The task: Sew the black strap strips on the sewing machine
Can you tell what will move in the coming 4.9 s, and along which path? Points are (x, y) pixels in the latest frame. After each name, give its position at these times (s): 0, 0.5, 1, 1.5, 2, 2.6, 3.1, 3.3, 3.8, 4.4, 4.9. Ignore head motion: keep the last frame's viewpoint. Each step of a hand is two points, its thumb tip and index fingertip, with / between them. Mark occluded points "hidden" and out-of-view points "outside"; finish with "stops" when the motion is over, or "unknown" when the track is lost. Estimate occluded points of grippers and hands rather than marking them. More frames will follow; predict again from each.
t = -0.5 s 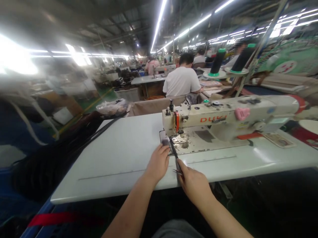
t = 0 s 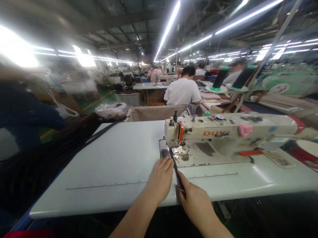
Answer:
black strap strip: (176, 169) (177, 172) (176, 170) (174, 164) (172, 156) (168, 147) (168, 146) (167, 143) (159, 129) (155, 131) (154, 132)
small thread snips: (179, 188) (180, 189) (181, 190) (197, 172) (197, 175) stops
left hand: (171, 170)/(175, 162) (171, 170)/(174, 162) (171, 170)/(174, 162) (172, 170)/(174, 161) (170, 169)/(174, 160) (165, 162)/(172, 155) (165, 153)/(169, 152) (166, 147)/(169, 144) (168, 146)/(172, 143) (166, 151)/(168, 151) (165, 153)/(168, 152)
right hand: (182, 187)/(178, 172) (183, 189)/(178, 172) (181, 186)/(179, 172) (195, 170)/(193, 167) (196, 173)/(193, 169) (196, 173)/(193, 169) (196, 173)/(194, 169) (197, 173)/(194, 170) (196, 172)/(194, 169) (197, 173)/(194, 169) (198, 175)/(194, 169)

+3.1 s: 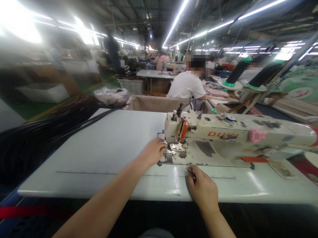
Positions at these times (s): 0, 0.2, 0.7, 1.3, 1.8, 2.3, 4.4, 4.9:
black strap strip: (166, 140) (165, 137) (159, 122) (155, 123) (153, 125) (151, 135) (131, 173) (164, 179)
small thread snips: (192, 175) (193, 175) (193, 175) (193, 176) (192, 176) (192, 176) hidden outside
left hand: (163, 147)/(167, 147) (164, 141)/(168, 138) (167, 140)/(171, 137) (164, 146)/(165, 145) (163, 147)/(166, 147) (165, 155)/(168, 152) (169, 174)/(173, 166) (169, 172)/(168, 164)

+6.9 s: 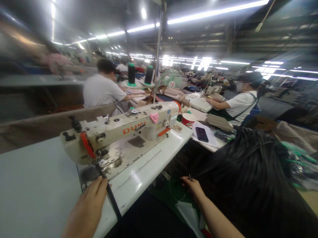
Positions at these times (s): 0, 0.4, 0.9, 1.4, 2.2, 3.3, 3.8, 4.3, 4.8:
black strap strip: (112, 200) (116, 202) (114, 186) (88, 156) (76, 141) (90, 152) (88, 153) (73, 142) (28, 174)
black strap strip: (209, 168) (213, 164) (180, 158) (144, 167) (130, 173) (105, 180) (105, 179) (103, 179) (95, 179)
small thread snips: (200, 175) (204, 168) (171, 160) (161, 167) (138, 182) (118, 187) (117, 187) (116, 182) (90, 197)
left hand: (103, 189)/(108, 179) (97, 193)/(108, 180) (99, 189)/(110, 176) (104, 185)/(110, 176) (99, 178)/(102, 169) (95, 155)/(92, 146) (93, 157)/(96, 152) (84, 151)/(83, 154) (51, 178)/(50, 181)

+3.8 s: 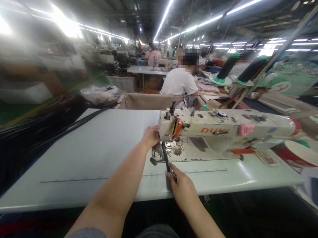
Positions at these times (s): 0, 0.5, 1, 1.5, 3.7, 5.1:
black strap strip: (158, 132) (155, 120) (136, 130) (123, 143) hidden hidden
black strap strip: (166, 161) (167, 160) (165, 157) (165, 157) (163, 150) (168, 170)
small thread snips: (173, 174) (175, 170) (159, 168) (142, 160) hidden (178, 175)
left hand: (161, 137)/(163, 134) (158, 130)/(157, 131) (144, 139)/(141, 140) (132, 160)/(131, 157) outside (168, 169)/(167, 154)
right hand: (170, 172)/(167, 162) (172, 170)/(171, 160) (158, 164)/(154, 170) (142, 155)/(141, 165) (167, 169)/(167, 158) (174, 171)/(170, 170)

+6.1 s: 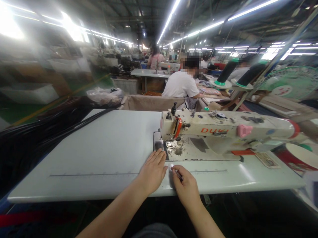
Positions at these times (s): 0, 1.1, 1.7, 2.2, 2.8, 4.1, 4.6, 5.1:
black strap strip: (165, 147) (162, 135) (157, 122) (150, 124) (147, 133) hidden hidden (162, 170)
small thread snips: (178, 174) (178, 175) (179, 176) (178, 177) (178, 176) outside outside outside
left hand: (166, 166)/(167, 154) (161, 142)/(166, 139) (162, 141)/(164, 140) (160, 145)/(161, 145) (162, 154)/(165, 150) unknown
right hand: (175, 170)/(171, 170) (175, 171)/(171, 171) (176, 172)/(171, 171) (176, 173)/(171, 171) (176, 173)/(171, 172) outside outside outside

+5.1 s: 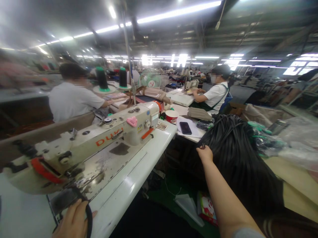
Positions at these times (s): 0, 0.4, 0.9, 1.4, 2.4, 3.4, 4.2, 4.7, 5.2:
black strap strip: (89, 216) (89, 215) (91, 218) (96, 219) (100, 209) (62, 183) (46, 167) (53, 171) (58, 174)
black strap strip: (207, 139) (185, 163) (186, 154) (179, 146) (121, 191) (111, 189) (108, 193) (91, 204) (83, 201)
small thread snips: (202, 147) (177, 176) (181, 163) (177, 158) hidden (126, 191) (124, 195) (111, 206) (99, 203)
left hand: (90, 209)/(89, 201) (87, 211)/(86, 201) (89, 209)/(88, 200) (83, 210)/(90, 196) (81, 205)/(88, 196) (86, 202)/(88, 197) (77, 200)/(81, 191) unknown
right hand: (198, 149)/(198, 147) (170, 174)/(173, 176) (175, 158)/(175, 164) (171, 154)/(169, 158) (127, 204)/(130, 203) (110, 199)/(118, 190) (109, 202)/(114, 198) (99, 212)/(95, 201) (91, 209)/(86, 202)

